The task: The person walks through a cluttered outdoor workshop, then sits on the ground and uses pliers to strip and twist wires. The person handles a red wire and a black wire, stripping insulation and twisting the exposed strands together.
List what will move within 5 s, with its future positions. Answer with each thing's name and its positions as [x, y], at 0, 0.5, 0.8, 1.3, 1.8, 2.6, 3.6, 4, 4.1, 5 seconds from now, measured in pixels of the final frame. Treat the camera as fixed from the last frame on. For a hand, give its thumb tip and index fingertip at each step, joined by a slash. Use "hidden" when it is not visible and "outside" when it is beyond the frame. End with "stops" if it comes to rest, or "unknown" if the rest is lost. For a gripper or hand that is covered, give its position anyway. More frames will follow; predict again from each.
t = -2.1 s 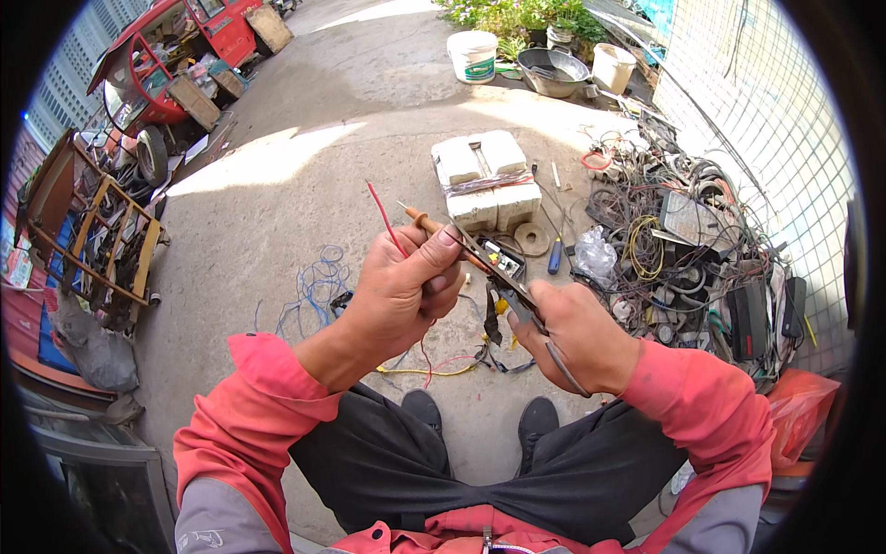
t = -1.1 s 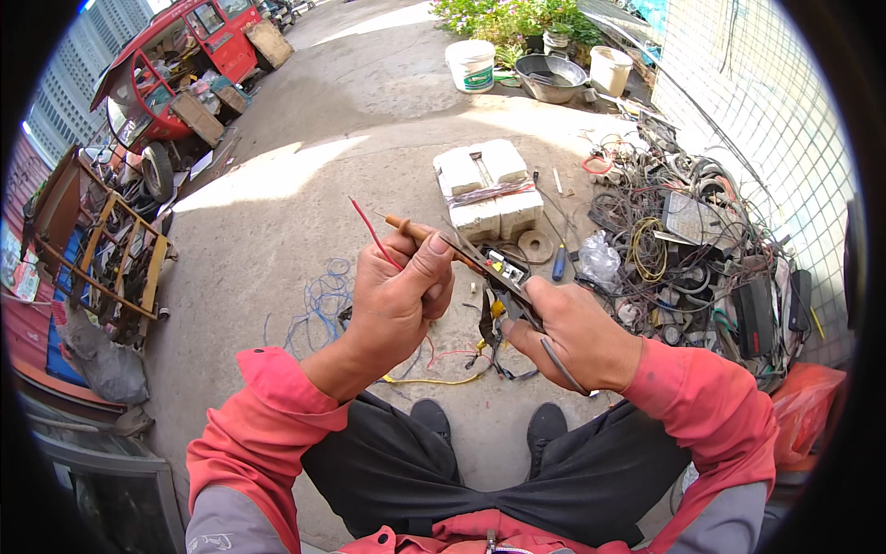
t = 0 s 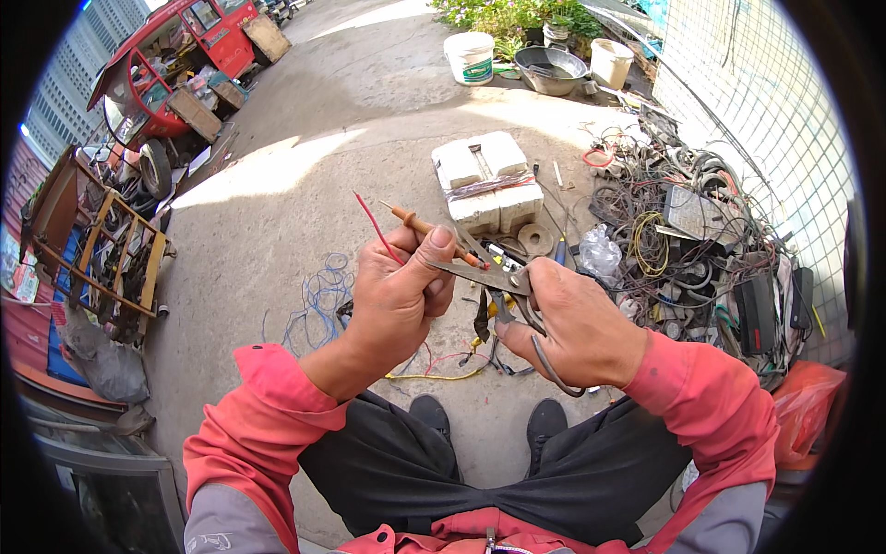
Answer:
large metal scissors: [512, 283] [513, 287] [515, 290] [514, 287] [582, 217] [562, 214] [543, 217] [556, 212] [555, 212] [548, 222]
orange test probe with loose tape: [435, 235] [439, 241] [439, 241] [438, 238] [450, 249] [466, 253] [480, 258] [480, 263] [479, 263] [483, 254]
thin red wire: [386, 242] [391, 247] [389, 249] [384, 248] [393, 253] [412, 253] [417, 249] [419, 252] [419, 253] [431, 251]
left hand: [441, 226]/[455, 251] [447, 232]/[461, 258] [448, 235]/[460, 260] [447, 236]/[456, 261] [449, 240]/[465, 263] [466, 241]/[476, 269] [473, 242]/[476, 270] [475, 245]/[484, 271] [472, 245]/[484, 269] [486, 247]/[488, 274]
right hand: [508, 328]/[542, 298] [507, 328]/[540, 299] [513, 327]/[544, 298] [516, 318]/[541, 300] [535, 269]/[534, 269] [520, 285]/[522, 285] [510, 303]/[527, 286] [518, 303]/[529, 288] [518, 301]/[525, 288] [511, 306]/[522, 293]

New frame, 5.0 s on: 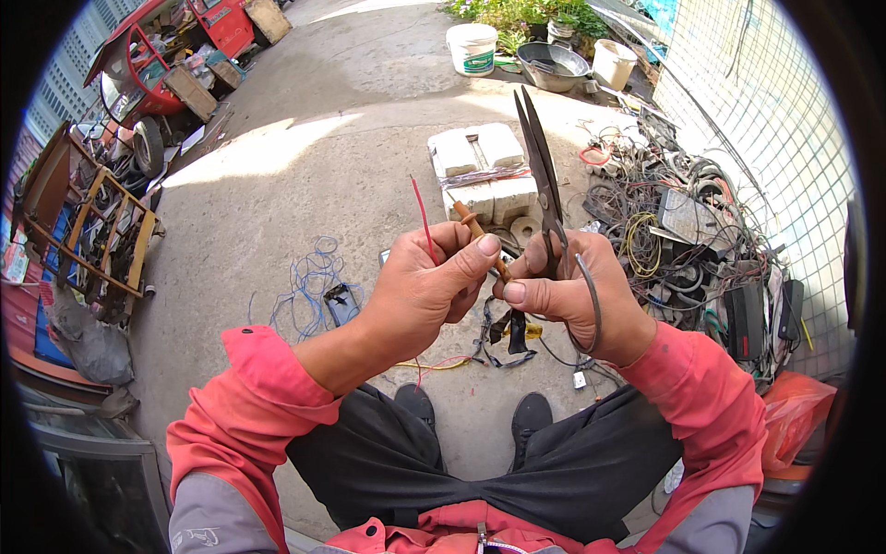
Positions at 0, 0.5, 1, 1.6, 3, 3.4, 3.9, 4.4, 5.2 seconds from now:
large metal scissors: [551, 212] [571, 207] [541, 264] [530, 271] [522, 284] [520, 282] stops
orange test probe with loose tape: [483, 241] [467, 234] [448, 220] [454, 223] [453, 227] [445, 224] [445, 222] stops
thin red wire: [429, 235] [413, 228] [396, 224] stops
left hand: [487, 233]/[486, 262] [465, 220]/[471, 249] [452, 207]/[463, 236] [455, 212]/[473, 242] [455, 218]/[465, 243] [447, 214]/[453, 236] [454, 213]/[451, 241] [463, 216]/[454, 247] [454, 212]/[456, 237]
right hand: [509, 295]/[520, 283] [547, 257]/[544, 268] [519, 330]/[561, 278] [509, 338]/[559, 281] [525, 324]/[547, 298] [523, 320]/[545, 300] [525, 320]/[544, 308] [523, 320]/[544, 303] [521, 317]/[539, 292]

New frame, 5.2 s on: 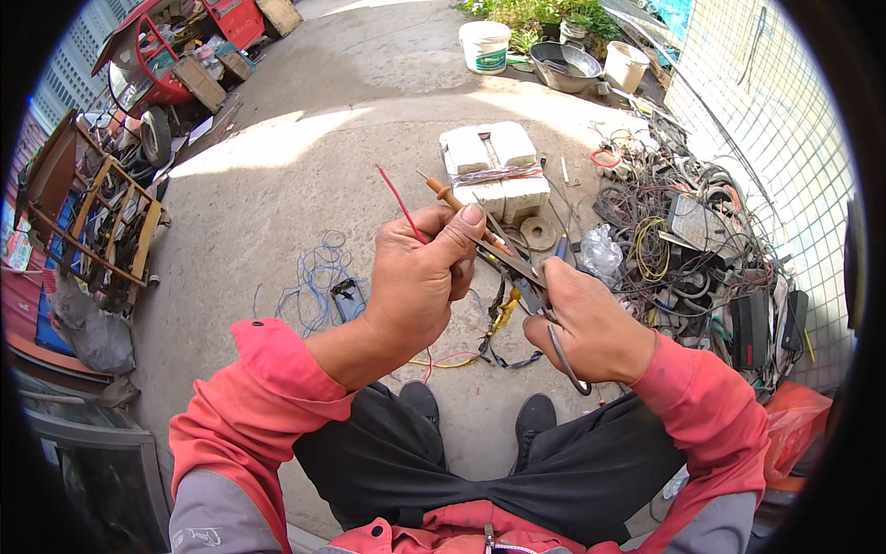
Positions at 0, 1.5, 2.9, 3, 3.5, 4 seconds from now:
large metal scissors: [533, 278] [529, 275] [597, 215] [594, 217] [584, 215] [585, 212]
orange test probe with loose tape: [465, 215] [458, 215] [483, 227] [484, 226] [487, 231] [493, 236]
thin red wire: [411, 223] [404, 223] [417, 227] [418, 227] [423, 226] [432, 225]
left hand: [474, 212]/[475, 237] [466, 209]/[465, 236] [477, 217]/[492, 237] [480, 218]/[493, 238] [482, 218]/[487, 244] [488, 220]/[486, 248]
right hand: [535, 320]/[554, 294] [539, 309]/[555, 297] [539, 273]/[535, 255] [537, 279]/[534, 260] [533, 285]/[536, 267] [537, 279]/[538, 266]

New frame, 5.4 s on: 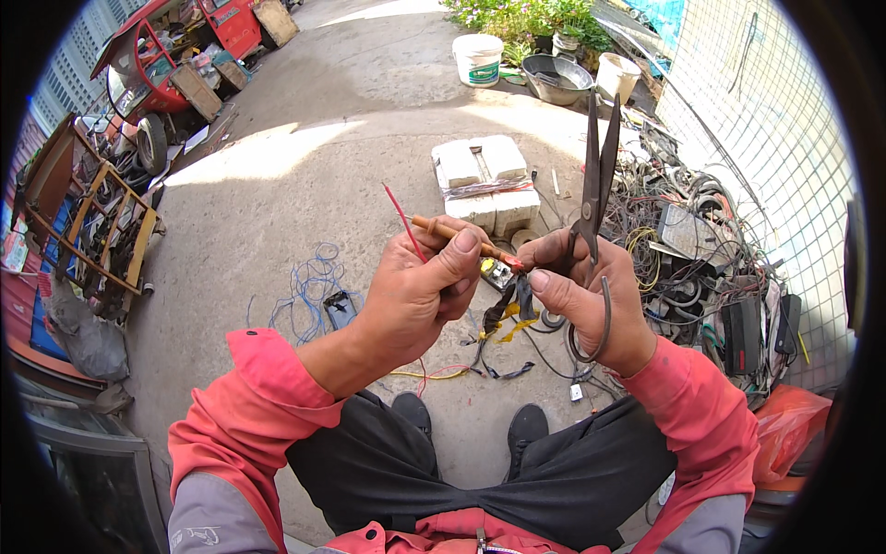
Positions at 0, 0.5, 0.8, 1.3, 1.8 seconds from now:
large metal scissors: [590, 219] [598, 254] [616, 216] [566, 236] [566, 233]
orange test probe with loose tape: [469, 241] [439, 219] [438, 220] [459, 232] [448, 224]
thin red wire: [413, 238] [383, 225] [382, 227] [412, 231] [398, 226]
left hand: [467, 232]/[483, 246] [444, 207]/[455, 221] [445, 214]/[458, 219] [460, 220]/[476, 235] [442, 213]/[462, 226]
right hand: [538, 274]/[529, 261] [575, 289]/[537, 301] [568, 246]/[551, 264] [521, 292]/[533, 296] [525, 280]/[537, 286]

